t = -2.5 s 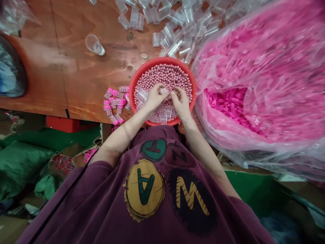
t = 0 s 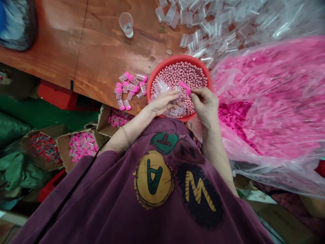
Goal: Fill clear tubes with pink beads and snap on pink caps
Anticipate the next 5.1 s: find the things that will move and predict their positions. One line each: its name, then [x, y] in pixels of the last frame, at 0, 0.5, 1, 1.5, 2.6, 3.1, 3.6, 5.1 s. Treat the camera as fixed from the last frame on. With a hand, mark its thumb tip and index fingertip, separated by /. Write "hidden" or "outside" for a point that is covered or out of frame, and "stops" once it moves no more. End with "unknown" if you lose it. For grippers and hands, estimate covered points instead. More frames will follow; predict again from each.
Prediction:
clear plastic tube: [178, 93] [178, 95] [179, 100] [182, 107] [183, 104] [179, 106] [131, 88] hidden
pink cap: [187, 89] [186, 90] [183, 94] [186, 108] [185, 96] [181, 100] [132, 84] hidden
left hand: [181, 94]/[183, 95] [181, 98]/[183, 96] [185, 97]/[184, 96] [192, 110]/[186, 110] [185, 98]/[188, 100] [181, 100]/[182, 103] [134, 84]/[133, 80] unknown
right hand: [189, 93]/[187, 93] [187, 94]/[184, 95] [185, 96]/[182, 97] [188, 95]/[183, 96] [175, 108]/[182, 92] [170, 107]/[175, 99] [178, 91]/[180, 91] [206, 98]/[201, 100]

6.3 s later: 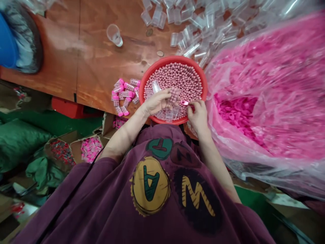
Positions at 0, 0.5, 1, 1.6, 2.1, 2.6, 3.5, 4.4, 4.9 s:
clear plastic tube: [173, 95] [164, 101] [166, 99] [167, 99] [168, 101] [170, 103] [143, 100] hidden hidden
pink cap: [185, 103] [183, 98] [172, 96] [173, 95] [171, 98] [173, 99] [145, 94] hidden hidden
clear plastic tube: hidden hidden hidden hidden hidden hidden [167, 99] [170, 86] [179, 90]
left hand: [174, 94]/[179, 91] [164, 96]/[167, 98] [171, 99]/[171, 101] [172, 98]/[172, 98] [176, 97]/[174, 101] [179, 99]/[175, 102] [148, 96]/[149, 96] [170, 87]/[172, 88] [180, 96]/[183, 88]
right hand: [187, 105]/[186, 103] [184, 102]/[183, 96] [174, 97]/[172, 93] [175, 96]/[173, 94] [173, 100]/[170, 100] [171, 103]/[171, 94] [161, 104]/[166, 95] [197, 101]/[195, 101] [227, 109]/[226, 111]

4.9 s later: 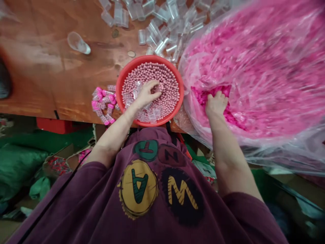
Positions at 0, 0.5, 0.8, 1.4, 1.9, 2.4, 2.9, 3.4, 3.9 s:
clear plastic tube: [157, 88] [150, 102] [139, 107] [136, 107] [142, 106] [143, 104] [143, 108] [148, 109] [146, 112]
pink cap: hidden hidden [144, 91] [135, 99] [121, 111] [127, 107] [121, 114] [133, 110] [132, 110]
left hand: [158, 94]/[160, 86] [150, 96]/[156, 92] [140, 101]/[143, 102] [134, 101]/[142, 97] [142, 100]/[147, 99] [144, 101]/[146, 98] [146, 101]/[147, 104] [147, 101]/[150, 102] [146, 102]/[147, 107]

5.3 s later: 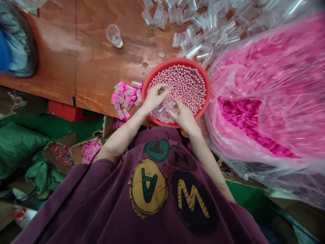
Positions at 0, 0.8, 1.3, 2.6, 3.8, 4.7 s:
clear plastic tube: [166, 90] [179, 86] [180, 92] [171, 103] [172, 108] [168, 112]
pink cap: hidden hidden hidden [176, 100] [175, 103] [169, 107]
left hand: [168, 90]/[169, 89] [180, 88]/[181, 94] [183, 98]/[187, 93] [178, 102]/[177, 102] [181, 103]/[178, 105] [174, 106]/[172, 109]
right hand: [164, 108]/[169, 99] [236, 114]/[231, 112] [239, 104]/[236, 106] [176, 105]/[174, 100] [175, 106]/[176, 96] [162, 117]/[164, 102]

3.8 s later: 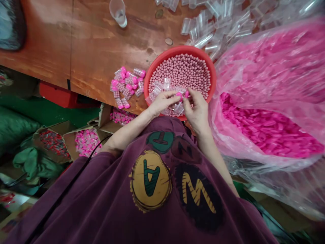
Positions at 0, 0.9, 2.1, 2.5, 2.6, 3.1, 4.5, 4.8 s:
clear plastic tube: [176, 100] [171, 104] hidden hidden hidden hidden hidden hidden
pink cap: [180, 95] [173, 99] hidden hidden hidden hidden hidden hidden
clear plastic tube: hidden hidden [184, 81] [183, 85] [183, 86] [183, 95] [181, 84] [181, 86]
pink cap: hidden hidden hidden [230, 109] [225, 108] [194, 87] hidden [196, 98]
left hand: [187, 94]/[182, 97] [178, 98]/[176, 101] [184, 84]/[185, 85] [183, 89]/[190, 80] unknown
right hand: [180, 98]/[182, 88] [164, 109]/[168, 93] [234, 102]/[233, 99] [226, 105]/[228, 105] [220, 107]/[222, 106] [197, 90]/[192, 81] unknown

